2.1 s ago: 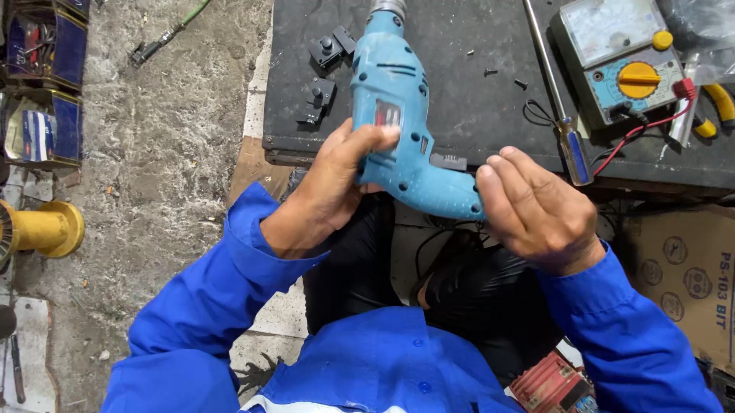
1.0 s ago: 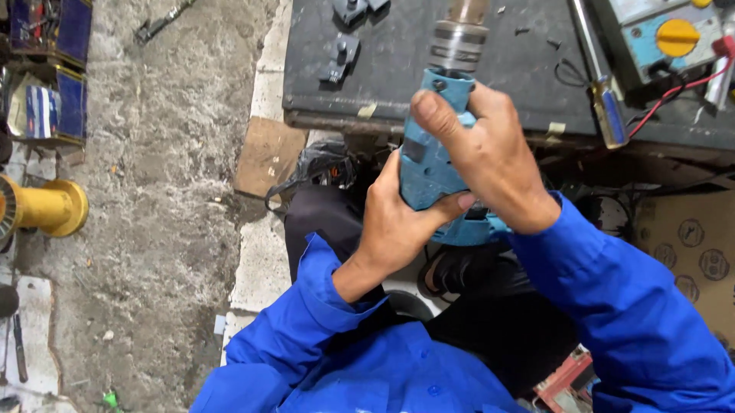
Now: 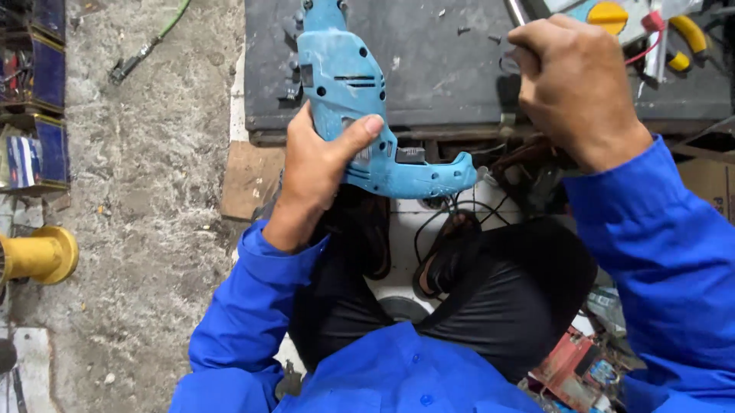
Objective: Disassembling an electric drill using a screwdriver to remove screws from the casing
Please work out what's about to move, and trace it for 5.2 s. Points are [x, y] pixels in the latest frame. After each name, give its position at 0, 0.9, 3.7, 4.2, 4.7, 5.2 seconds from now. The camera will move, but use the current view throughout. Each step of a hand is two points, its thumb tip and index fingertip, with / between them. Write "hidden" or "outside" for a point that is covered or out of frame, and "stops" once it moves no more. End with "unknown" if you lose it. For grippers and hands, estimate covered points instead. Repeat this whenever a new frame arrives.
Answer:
small black screw: [495, 39] [455, 69] hidden hidden hidden hidden
left hand: [377, 121]/[357, 101] [397, 76]/[382, 56] [392, 64]/[382, 55] [391, 65]/[383, 53] stops
right hand: [522, 53]/[510, 40] [458, 83]/[456, 64] unknown

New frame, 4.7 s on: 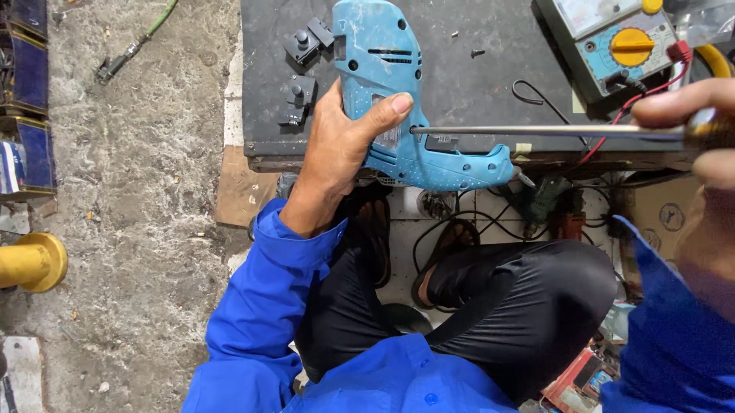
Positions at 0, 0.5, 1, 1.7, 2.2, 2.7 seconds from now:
right hand: [712, 160]/[696, 176] [730, 102]/[644, 57] [677, 90]/[578, 52] [627, 64]/[573, 66] [669, 75]/[721, 37] [682, 64]/[631, 55]

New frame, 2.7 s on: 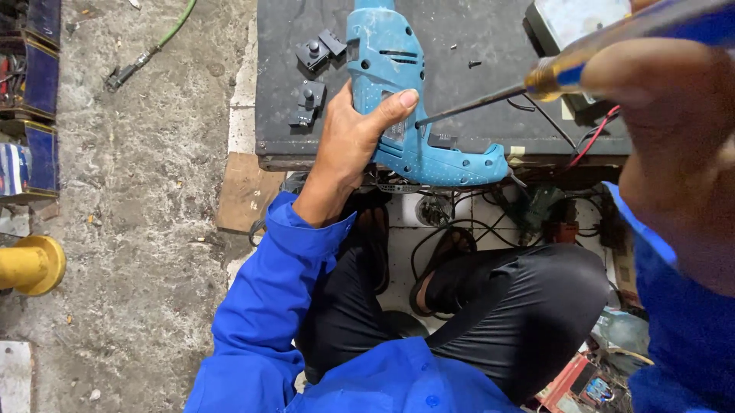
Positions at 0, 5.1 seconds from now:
right hand: [649, 68]/[608, 62] [704, 100]/[671, 86]

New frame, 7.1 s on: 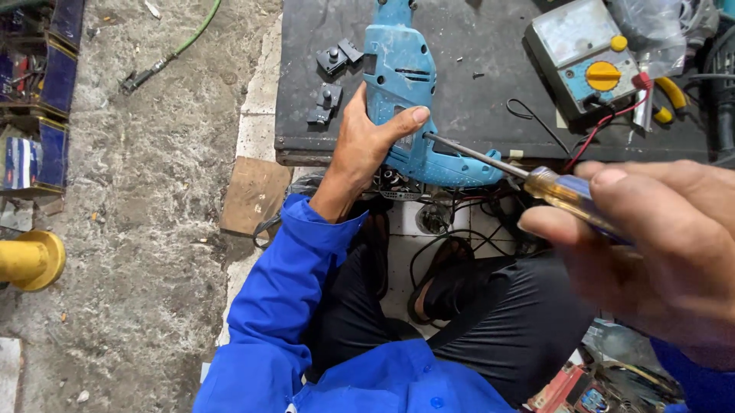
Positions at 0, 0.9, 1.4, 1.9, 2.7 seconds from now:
left hand: [424, 111]/[405, 81] [423, 113]/[405, 86] [412, 117]/[396, 92] [401, 117]/[393, 88] [408, 114]/[396, 83]
right hand: [539, 229]/[601, 178] [637, 254]/[646, 205] unknown

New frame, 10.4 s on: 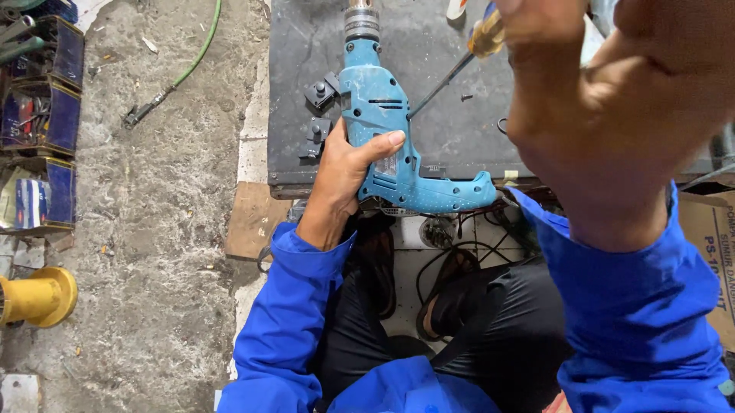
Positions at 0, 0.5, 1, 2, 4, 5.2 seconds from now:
left hand: [400, 138]/[383, 115] [401, 139]/[385, 116] [402, 141]/[385, 116] [404, 144]/[388, 117] [375, 222]/[396, 181] [362, 297]/[365, 246]

